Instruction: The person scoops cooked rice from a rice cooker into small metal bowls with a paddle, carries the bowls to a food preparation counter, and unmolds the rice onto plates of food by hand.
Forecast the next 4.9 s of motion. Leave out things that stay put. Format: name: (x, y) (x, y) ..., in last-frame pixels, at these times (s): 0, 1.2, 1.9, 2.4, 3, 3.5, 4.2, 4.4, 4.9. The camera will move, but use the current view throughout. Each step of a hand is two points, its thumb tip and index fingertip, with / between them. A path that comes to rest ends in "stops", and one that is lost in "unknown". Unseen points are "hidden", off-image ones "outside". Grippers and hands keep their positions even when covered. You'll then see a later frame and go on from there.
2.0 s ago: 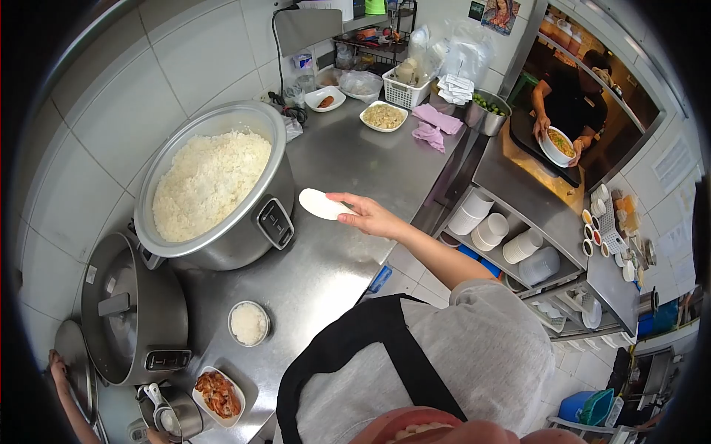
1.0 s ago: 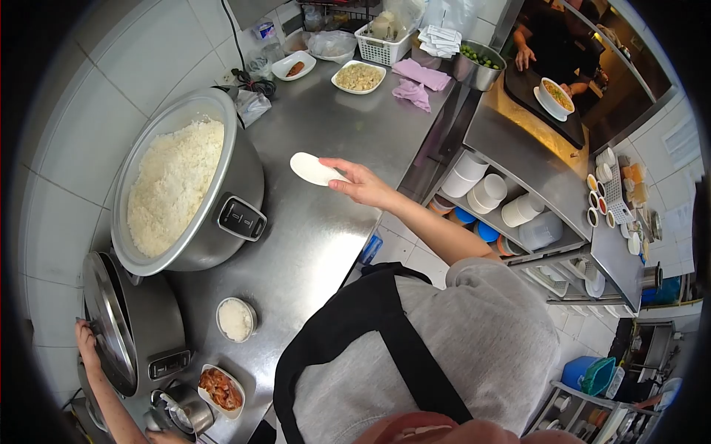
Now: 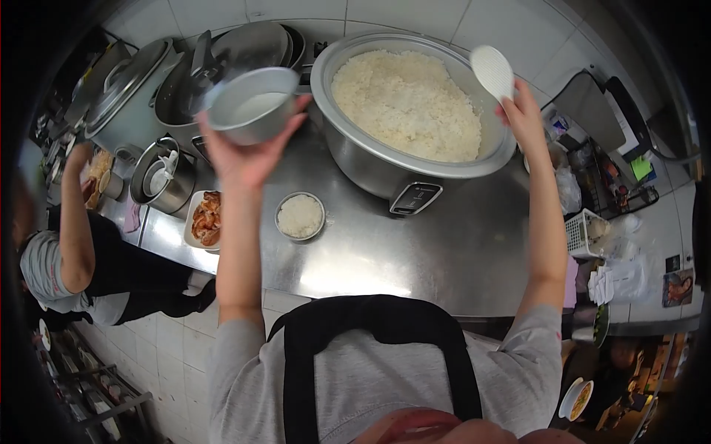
white plastic rice paddle: (497, 80) (422, 110) (394, 57) (372, 71) (389, 114) (397, 136) (415, 137) (430, 133) (362, 63)
small metal bowl: (253, 105) (338, 58) (330, 58) (331, 58) (334, 60) (336, 61) (338, 60) (342, 61) (353, 70)
left hand: (201, 113)/(265, 81) (310, 49)/(332, 45) (305, 47)/(321, 45) (306, 46)/(322, 46) (315, 45)/(326, 44) (318, 44)/(321, 47) (326, 45)/(317, 48) (326, 43)/(330, 46) (330, 42)/(352, 51)
right hand: (505, 99)/(506, 79) (429, 119)/(434, 114) (398, 59)/(400, 55) (380, 75)/(386, 72) (398, 118)/(394, 113) (426, 129)/(398, 125) (420, 142)/(420, 141) (439, 141)/(432, 141) (395, 72)/(375, 58)

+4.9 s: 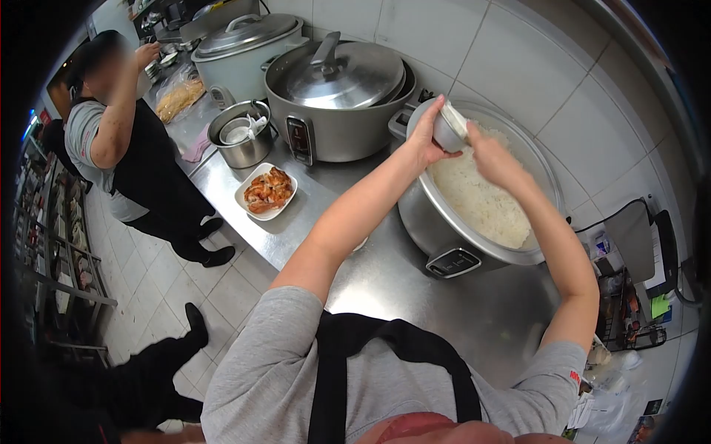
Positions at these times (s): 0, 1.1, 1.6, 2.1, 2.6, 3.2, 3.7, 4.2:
white plastic rice paddle: (459, 124) (463, 163) (465, 167) (466, 207) (507, 138) (461, 108) (480, 146) (452, 179)
left hand: (441, 95)/(454, 111) (438, 89)/(445, 96) (444, 90)/(446, 98) (440, 91)/(444, 98) (450, 93)/(459, 105) (432, 85)/(451, 95) stops
right hand: (482, 143)/(470, 125) (470, 166)/(475, 164) (475, 167)/(480, 168) (465, 212)/(472, 212) (514, 149)/(508, 142) (478, 142)/(476, 106) (494, 153)/(494, 146) (458, 184)/(467, 182)

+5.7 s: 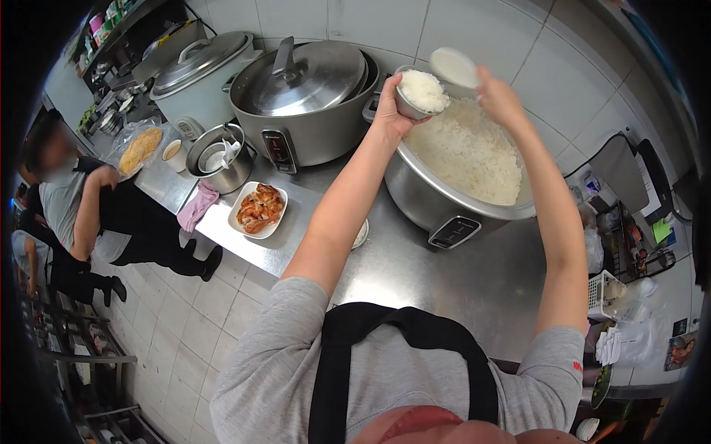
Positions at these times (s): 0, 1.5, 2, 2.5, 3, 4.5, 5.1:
white plastic rice paddle: (460, 71) (454, 113) (418, 95) (441, 94) (416, 103) (209, 154) (209, 154)
small metal bowl: (420, 95) (415, 92) (403, 93) (411, 90) (396, 95) (155, 267) (156, 257)
left hand: (404, 73)/(415, 76) (397, 77)/(410, 74) (397, 79)/(405, 76) (393, 76)/(409, 72) (369, 86)/(397, 76) (140, 273)/(152, 261) (136, 260)/(154, 244)
right hand: (479, 101)/(471, 75) (462, 107)/(452, 123) (430, 99)/(433, 92) (445, 99)/(437, 97) (424, 126)/(416, 101) (189, 210)/(194, 198) (185, 237)/(172, 222)

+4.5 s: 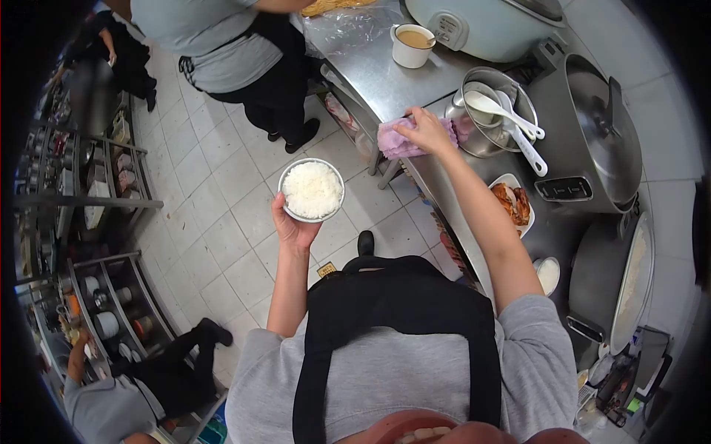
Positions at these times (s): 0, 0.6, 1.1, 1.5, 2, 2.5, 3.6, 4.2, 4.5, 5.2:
small metal bowl: (311, 190) (352, 204) (398, 255) (396, 265) (377, 205) (358, 147) (391, 143) (438, 201) (448, 234) (460, 276)
steel rice cooker lid with black handle: (605, 131) (605, 131) (608, 115) (665, 149) (677, 173) outside outside stops
steel rice cooker lid with black handle: hidden hidden hidden (612, 137) (612, 137) (612, 137) (603, 116) (677, 218) (651, 302) (644, 309)
left hand: (278, 193)/(301, 172) (315, 200)/(349, 174) (362, 261)/(391, 227) (363, 273)/(391, 236) unknown
right hand: (397, 128)/(407, 114) (437, 219)/(429, 180) (614, 86)/(629, 86) unknown

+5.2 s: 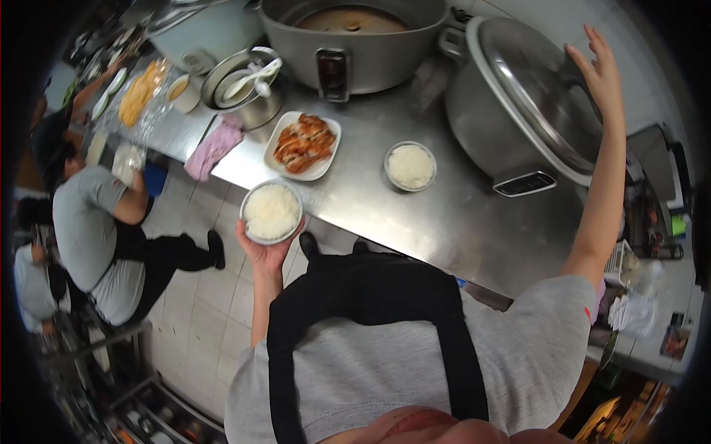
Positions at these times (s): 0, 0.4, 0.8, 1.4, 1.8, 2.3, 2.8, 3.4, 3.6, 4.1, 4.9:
small metal bowl: (271, 212) (272, 227) (221, 336) (173, 404) (144, 415) (101, 376) (60, 295) (48, 260) (40, 238) (36, 226) (38, 247)
small metal bowl of rice: (410, 166) (397, 170) (360, 205) (155, 355) (106, 376) (75, 347) (62, 276) (44, 233) (47, 217) (46, 192) (35, 237)
left hand: (238, 220)/(265, 193) (233, 243)/(258, 214) (200, 365)/(201, 341) (166, 428)/(160, 410) (138, 432)/(133, 417) (91, 387)/(91, 376) (50, 304)/(53, 293) (39, 264)/(42, 257) (32, 241)/(36, 235) (29, 230)/(32, 225) (32, 248)/(34, 249)
right hand: (570, 45)/(586, 25) (397, 192)/(392, 133) (350, 227)/(336, 174) (166, 367)/(135, 349) (112, 377)/(95, 372) (81, 349)/(69, 343) (64, 282)/(59, 268) (46, 236)/(42, 227) (48, 221)/(46, 211) (46, 194)/(43, 188) (38, 233)/(36, 243)

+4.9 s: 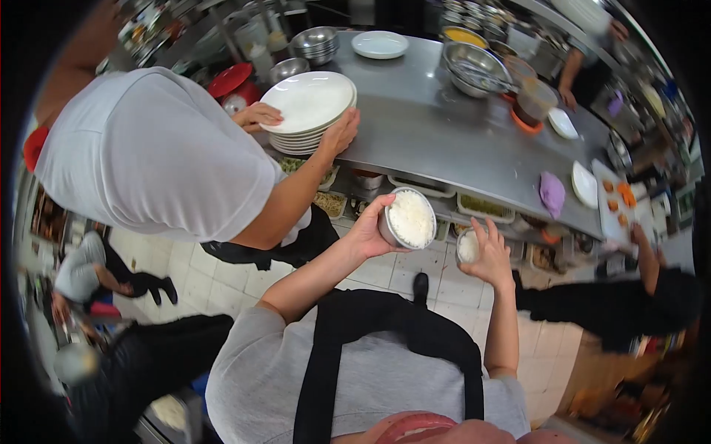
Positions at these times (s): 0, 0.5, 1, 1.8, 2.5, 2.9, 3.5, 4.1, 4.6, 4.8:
small metal bowl: (408, 219) (419, 143) stops
small metal bowl of rice: (469, 248) (468, 138) (474, 130) (474, 130) (474, 130) (474, 130) (462, 124) (516, 123) (528, 134) (529, 157)
white oval plate: (308, 101) (308, 101) (308, 101) (315, 90) (508, 127) (521, 168) (519, 149) stops
white oval plate: hidden hidden hidden (297, 105) (299, 107) (288, 108) (348, 65) (398, 96) (417, 88) (417, 88)
left hand: (393, 195)/(413, 197) (404, 127)/(413, 129) (403, 170)/(394, 166) (381, 147)/(370, 121) (258, 133)/(245, 136) (242, 128)/(235, 130) (296, 83)/(279, 80) (367, 106)/(353, 99) (526, 144)/(520, 127) (524, 181)/(529, 154)
right hand: (466, 269)/(477, 221) (458, 151)/(459, 114) (373, 97)/(377, 89) (353, 62)/(358, 56) (553, 140)/(553, 130) (555, 189)/(559, 183) (455, 143)/(446, 103) (510, 147)/(502, 110) (546, 141)/(556, 133) (547, 164)/(555, 159)

